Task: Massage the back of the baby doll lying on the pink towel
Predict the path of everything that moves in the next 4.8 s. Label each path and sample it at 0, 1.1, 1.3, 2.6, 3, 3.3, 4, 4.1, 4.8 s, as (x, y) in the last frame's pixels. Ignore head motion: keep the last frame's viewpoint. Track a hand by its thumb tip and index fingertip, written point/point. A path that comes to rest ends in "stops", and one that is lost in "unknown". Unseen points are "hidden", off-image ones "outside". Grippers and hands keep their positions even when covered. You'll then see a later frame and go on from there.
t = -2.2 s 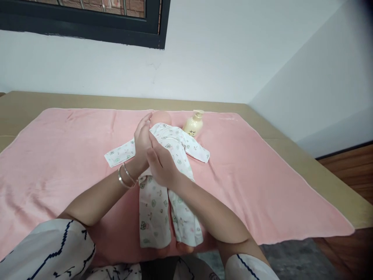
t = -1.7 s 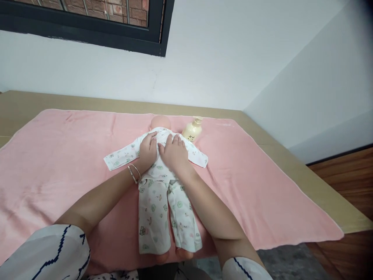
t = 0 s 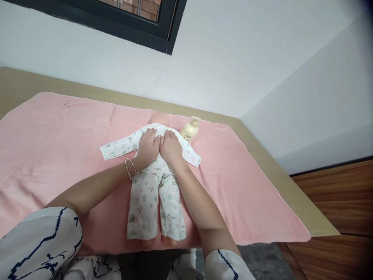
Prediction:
right hand: (162, 137)/(166, 131) (163, 136)/(163, 130) (163, 139)/(162, 139) (162, 138)/(161, 140) (162, 136)/(163, 130) (163, 137)/(161, 139) (162, 135)/(163, 128) (162, 135)/(163, 128) (162, 139)/(162, 139)

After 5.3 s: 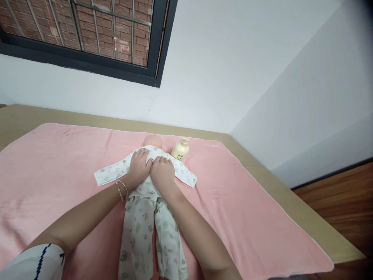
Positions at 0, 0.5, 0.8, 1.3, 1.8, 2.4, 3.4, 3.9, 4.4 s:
left hand: (150, 158)/(150, 152) (150, 158)/(148, 151) (151, 159)/(151, 161) (150, 158)/(151, 153) (150, 159)/(151, 153) (148, 157)/(151, 153) (163, 144)/(168, 140) (164, 130)/(173, 133) (148, 146)/(157, 148)
right hand: (155, 162)/(157, 159) (156, 161)/(157, 159) (155, 158)/(156, 152) (152, 166)/(152, 160) (155, 161)/(156, 159) (154, 159)/(152, 149) (179, 147)/(183, 134) (182, 149)/(182, 137) (180, 148)/(180, 138)

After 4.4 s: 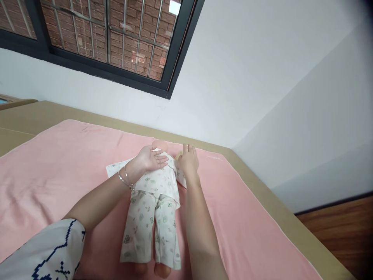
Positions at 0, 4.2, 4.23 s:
left hand: (157, 148)/(164, 151) (150, 152)/(155, 151) (150, 152)/(155, 151)
right hand: (184, 154)/(185, 144) (157, 160)/(154, 150) (157, 161)/(154, 152)

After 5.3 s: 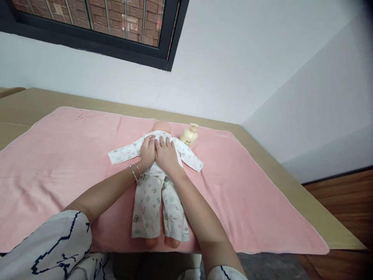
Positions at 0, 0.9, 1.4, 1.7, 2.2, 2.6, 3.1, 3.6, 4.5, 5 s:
baby doll in white patterned pajamas: (159, 173) (159, 164) (161, 165) (163, 162) (161, 160) (162, 162) (162, 168) (162, 171) stops
left hand: (152, 139)/(156, 137) (159, 141)/(162, 136) (162, 141)/(161, 137) (162, 141)/(162, 137) (161, 138)/(160, 135) (162, 139)/(161, 135) (160, 143)/(161, 136) stops
right hand: (157, 148)/(156, 139) (163, 146)/(169, 139) (163, 156)/(169, 146) (164, 157)/(170, 146) (162, 156)/(168, 145) (164, 157)/(166, 145) (161, 154)/(165, 143) (164, 144)/(169, 136) (166, 146)/(164, 146) (168, 145)/(165, 145)

